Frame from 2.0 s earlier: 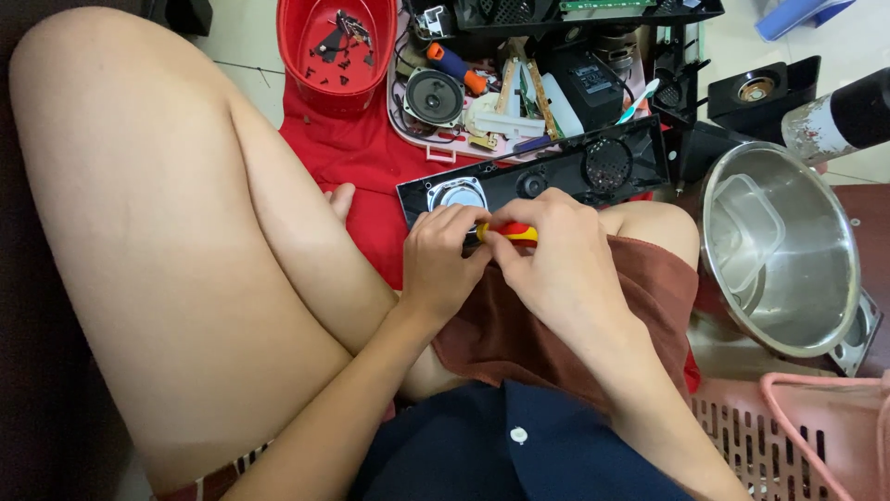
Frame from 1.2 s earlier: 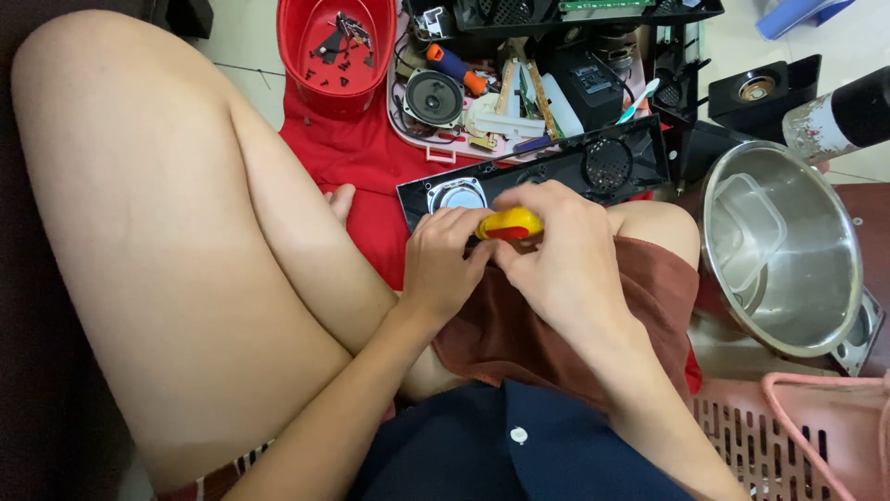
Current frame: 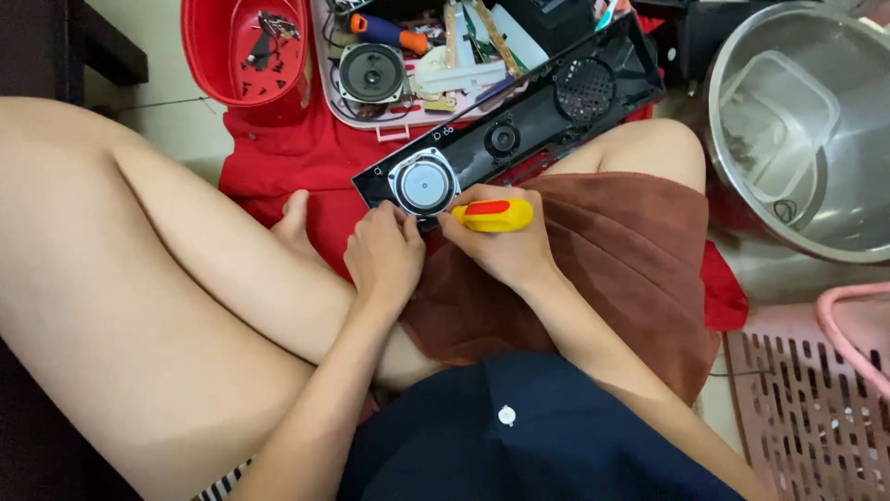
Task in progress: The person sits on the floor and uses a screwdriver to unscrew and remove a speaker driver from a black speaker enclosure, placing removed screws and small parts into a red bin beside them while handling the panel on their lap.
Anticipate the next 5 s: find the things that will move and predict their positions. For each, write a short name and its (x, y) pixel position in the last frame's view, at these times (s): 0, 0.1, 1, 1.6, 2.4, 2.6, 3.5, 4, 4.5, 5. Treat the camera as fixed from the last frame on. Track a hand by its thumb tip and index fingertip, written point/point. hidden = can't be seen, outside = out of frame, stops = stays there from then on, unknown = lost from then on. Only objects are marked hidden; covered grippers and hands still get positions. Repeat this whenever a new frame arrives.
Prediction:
yellow and red screwdriver: (485, 216) (487, 214) (496, 207) (495, 203) (499, 201) (499, 200) (503, 229) (525, 210) (529, 204) (535, 201)
black speaker panel with silver driver: (506, 138) (506, 138) (508, 145) (510, 145) (498, 149) (494, 150) (494, 151) (503, 153) stops
left hand: (408, 222)/(403, 231) (401, 218)/(401, 229) (407, 226)/(403, 223) (408, 223)/(392, 213) (414, 212)/(392, 200) (413, 210)/(394, 200) (417, 220)/(386, 197) (264, 137)/(255, 130) (310, 177)/(336, 177) (360, 171)/(380, 185)
right hand: (445, 223)/(452, 217) (444, 221)/(453, 215) (445, 212)/(457, 219) (449, 215)/(456, 207) (452, 217)/(453, 210) (451, 214)/(453, 208) (457, 221)/(459, 218) (480, 212)/(480, 207) (482, 201)/(483, 201) (486, 199)/(488, 202)

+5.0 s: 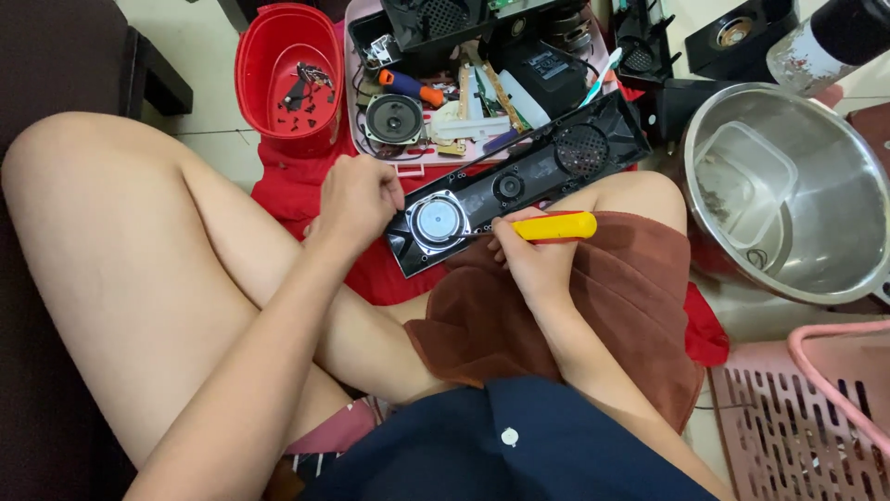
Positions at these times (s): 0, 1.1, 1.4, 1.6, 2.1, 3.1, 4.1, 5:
yellow and red screwdriver: (540, 227) (521, 238) (549, 231) (550, 231) (549, 230) (548, 224) (494, 216) (448, 142)
left hand: (384, 193)/(401, 206) (420, 236)/(439, 231) (410, 228)/(425, 218) (386, 205)/(382, 183) (335, 168)/(333, 164) (444, 234)/(428, 204) (448, 235)/(429, 204) (450, 188)/(437, 171)
right hand: (496, 222)/(497, 225) (478, 238)/(480, 245) (500, 225)/(502, 234) (513, 217)/(513, 227) (506, 220)/(507, 227) (505, 206)/(506, 206) (459, 203)/(462, 203) (420, 143)/(457, 140)

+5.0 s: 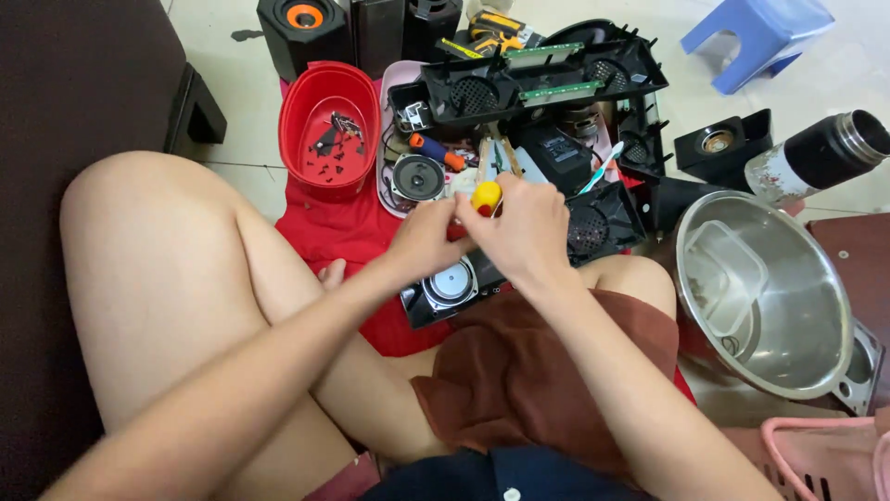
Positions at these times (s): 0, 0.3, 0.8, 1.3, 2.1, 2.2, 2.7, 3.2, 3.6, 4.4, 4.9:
left hand: (475, 242)/(463, 224) (488, 232)/(471, 225) (490, 229)/(489, 225) (483, 226)/(484, 220) (489, 226)/(464, 218) (493, 227)/(465, 217) (484, 221)/(475, 202) (484, 227)/(472, 205) (488, 226)/(462, 196) (490, 236)/(478, 219) (500, 235)/(482, 215)
right hand: (463, 201)/(495, 203) (469, 202)/(493, 183) (467, 204)/(486, 196) (459, 207)/(477, 195) (462, 202)/(487, 187) (463, 200)/(499, 182) (466, 221)/(470, 195) (487, 222)/(476, 203) (450, 194)/(493, 201) (485, 229)/(474, 206) (476, 230)/(487, 211)

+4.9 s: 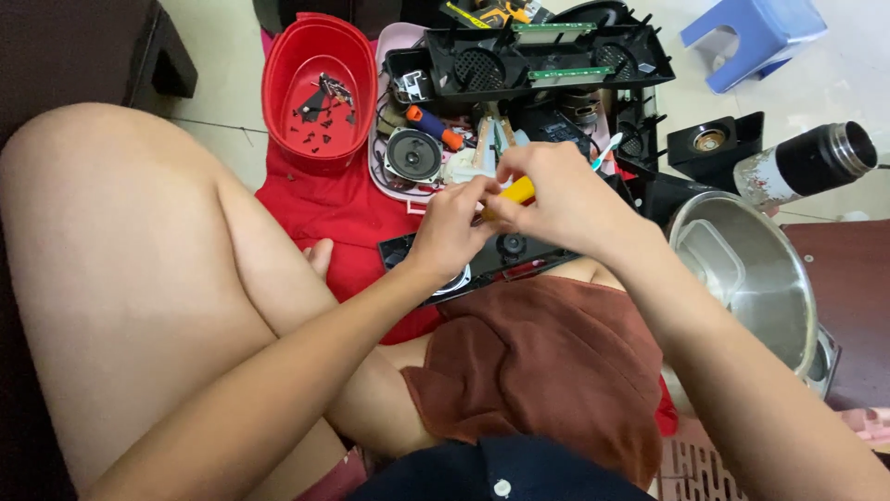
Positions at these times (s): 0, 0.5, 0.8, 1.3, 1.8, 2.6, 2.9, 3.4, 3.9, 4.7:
right hand: (493, 214)/(506, 195) (511, 213)/(508, 189) (512, 219)/(512, 211) (496, 200)/(527, 188) (495, 218)/(492, 198) (515, 171)/(543, 175) (526, 211)/(519, 184) (535, 199)/(531, 179) (519, 187)/(537, 176) (521, 196)/(525, 177)

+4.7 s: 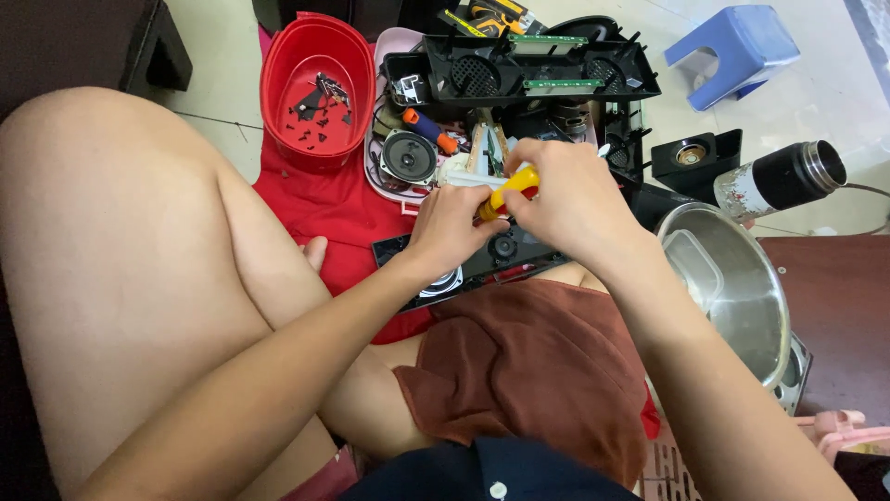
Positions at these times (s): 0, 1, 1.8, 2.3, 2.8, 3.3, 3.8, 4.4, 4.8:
yellow and red screwdriver: (508, 193) (511, 195) (515, 196) (541, 252) (552, 265) (578, 265) (595, 266) (577, 260) (580, 259)
left hand: (505, 226)/(491, 209) (502, 225)/(495, 205) (493, 233)/(487, 209) (451, 223)/(457, 222) (451, 224)/(462, 232) (462, 239)/(458, 228) (446, 217)/(447, 221) (436, 228)/(458, 238) (451, 233)/(453, 233)
right hand: (514, 196)/(517, 179) (516, 204)/(520, 182) (496, 193)/(510, 184) (499, 243)/(505, 235) (515, 246)/(517, 244) (537, 244)/(537, 246) (559, 242)/(559, 246) (538, 240)/(539, 245) (539, 240)/(541, 245)

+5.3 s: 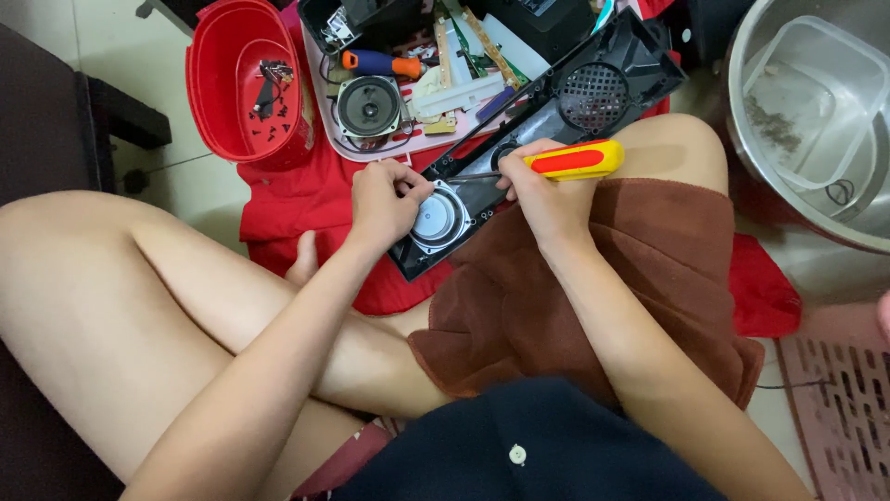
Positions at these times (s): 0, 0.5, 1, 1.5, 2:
yellow and red screwdriver: (559, 163) (543, 166) (534, 177) (527, 179) (527, 180)
left hand: (425, 191)/(426, 187) (432, 194)/(432, 183) (431, 200)/(426, 186) (393, 183)/(399, 181) (254, 119)/(236, 102)
right hand: (500, 167)/(500, 174) (495, 175)/(493, 177) (492, 184)/(489, 182) (485, 184)/(486, 185) (484, 187)/(484, 188)

